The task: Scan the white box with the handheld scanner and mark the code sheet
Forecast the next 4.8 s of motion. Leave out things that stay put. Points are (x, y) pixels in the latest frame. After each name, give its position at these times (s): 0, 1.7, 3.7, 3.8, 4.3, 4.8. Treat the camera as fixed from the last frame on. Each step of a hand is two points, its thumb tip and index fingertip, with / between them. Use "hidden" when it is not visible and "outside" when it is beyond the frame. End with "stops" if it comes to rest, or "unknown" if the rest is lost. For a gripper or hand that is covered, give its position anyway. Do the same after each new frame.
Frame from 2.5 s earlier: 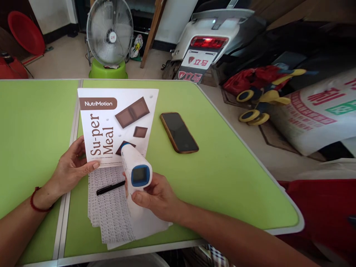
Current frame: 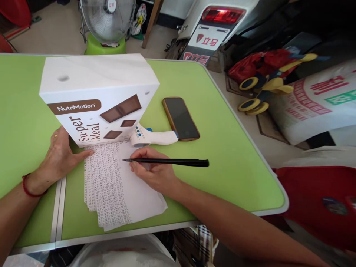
white NutriMotion Super Meal box: (100, 104) (100, 104) (100, 104) (100, 104) (93, 108) (91, 105)
white and blue handheld scanner: (150, 136) (150, 136) (150, 136) (150, 136) (150, 136) (151, 123)
black pen: (166, 161) (160, 173) (165, 170) (173, 179) (117, 177) (114, 184)
right hand: (131, 163)/(133, 161) (132, 171)/(137, 178) (136, 168)/(141, 174) (140, 163)/(141, 170) (137, 163)/(129, 158) (151, 138)/(149, 123)

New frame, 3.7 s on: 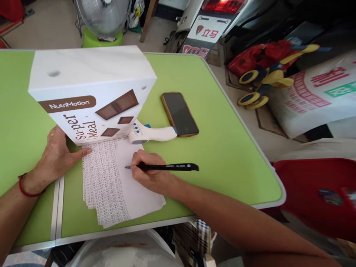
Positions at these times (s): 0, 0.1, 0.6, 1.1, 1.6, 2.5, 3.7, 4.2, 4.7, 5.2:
white NutriMotion Super Meal box: (93, 97) (93, 97) (89, 107) (86, 103) (108, 113) (109, 111) (107, 109) (93, 100) stops
white and blue handheld scanner: (149, 133) (149, 133) (149, 133) (150, 120) (136, 159) (137, 159) (137, 153) (142, 130) (148, 131) (148, 131)
black pen: (162, 167) (171, 176) (115, 175) (112, 182) (112, 182) (112, 182) (112, 182) (112, 182) (117, 177) (161, 153)
right hand: (135, 166)/(139, 172) (138, 161)/(139, 167) (135, 161)/(127, 156) (149, 135)/(147, 120) (126, 180)/(128, 172) (132, 180)/(126, 173) (131, 172)/(126, 159) (144, 138)/(144, 127) (136, 165)/(134, 168) (132, 151)/(133, 150)

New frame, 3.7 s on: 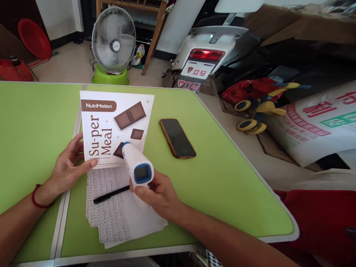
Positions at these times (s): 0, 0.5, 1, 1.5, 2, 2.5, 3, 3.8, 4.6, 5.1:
white NutriMotion Super Meal box: (115, 129) (104, 121) (103, 120) (103, 120) (103, 120) (103, 120) (103, 120) (103, 120) (103, 120) (94, 122)
white and blue handheld scanner: (139, 168) (144, 149) (150, 150) (150, 150) (150, 150) (150, 150) (150, 150) (150, 150) (150, 150) (143, 145)
black pen: (116, 193) (116, 193) (120, 191) (159, 169) (154, 163) (155, 165) (154, 165) (158, 164) (141, 185) (119, 176)
left hand: (97, 160)/(91, 138) (93, 154)/(80, 129) (95, 153)/(87, 136) (96, 155)/(88, 133) (94, 155)/(86, 135) (94, 155)/(86, 138) (95, 155)/(86, 137) (93, 153)/(84, 138) (91, 152)/(85, 141) (90, 148)/(84, 137)
right hand: (133, 186)/(128, 174) (147, 157)/(146, 146) (138, 182)/(137, 185) (135, 167)/(135, 166) (134, 162)/(135, 164) (134, 163)/(137, 168) (134, 163)/(137, 167) (136, 162)/(139, 166) (131, 173)/(121, 174) (145, 154)/(146, 140)

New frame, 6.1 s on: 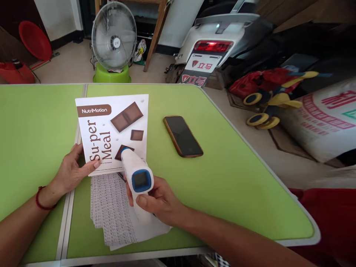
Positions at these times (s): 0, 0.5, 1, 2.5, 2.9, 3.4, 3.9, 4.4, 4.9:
white NutriMotion Super Meal box: (113, 134) (115, 135) (115, 136) (100, 122) stops
white and blue handheld scanner: (138, 177) (138, 179) (138, 180) (149, 148) (155, 149) stops
black pen: (122, 177) (122, 177) (122, 177) (122, 177) (134, 182) (149, 177) (163, 167) (169, 155) (159, 163)
left hand: (100, 160)/(98, 148) (101, 162)/(99, 148) (102, 163)/(99, 148) (93, 151)/(86, 139) (97, 154)/(89, 140) (98, 155)/(89, 143) (99, 157)/(87, 136) (97, 169)/(70, 145) (108, 175)/(113, 168)
right hand: (136, 200)/(129, 190) (136, 200)/(131, 195) (135, 203)/(132, 199) (155, 154)/(152, 145) (133, 183)/(125, 175) (146, 170)/(143, 159) (142, 166)/(138, 162) (155, 159)/(150, 166) (146, 174)/(144, 181)

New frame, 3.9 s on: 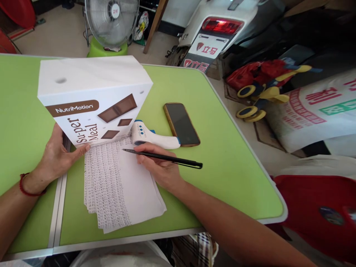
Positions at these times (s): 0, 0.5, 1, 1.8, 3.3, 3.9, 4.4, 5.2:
black pen: (163, 157) (173, 144) (160, 154) (145, 169) (158, 161) (158, 158) (159, 156) (157, 166)
left hand: (91, 145)/(77, 122) (88, 158)/(53, 131) (102, 165)/(107, 157) (133, 160)/(143, 138) (137, 256)/(160, 217) (137, 260)/(161, 218) (137, 261)/(161, 218) (137, 257)/(160, 218)
right hand: (138, 156)/(134, 151) (153, 148)/(146, 155) (143, 164)/(140, 171) (134, 184)/(135, 189) (132, 155)/(134, 157) (133, 154)/(134, 155) (134, 153)/(135, 156) (131, 159)/(135, 165)

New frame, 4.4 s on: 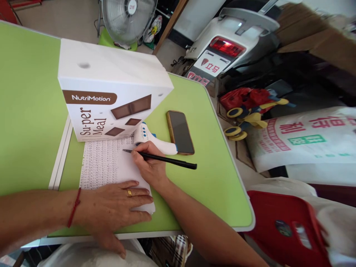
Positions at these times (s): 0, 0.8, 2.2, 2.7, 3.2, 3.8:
white NutriMotion Super Meal box: (111, 93) (111, 93) (111, 93) (111, 93) (108, 94) (124, 106)
white and blue handheld scanner: (152, 142) (152, 142) (152, 142) (152, 142) (151, 133) (140, 158)
black pen: (160, 158) (158, 167) (149, 179) (128, 162) (121, 160) (121, 160)
left hand: (123, 257)/(151, 218) (123, 253)/(150, 218) outside/(143, 238) (119, 168)/(121, 143) (97, 121)/(92, 98) (112, 131)/(103, 103)
right hand: (134, 152)/(135, 156) (131, 158)/(134, 164) (141, 158)/(132, 157) (142, 153)/(134, 143) (149, 147)/(153, 129) (137, 173)/(129, 168)

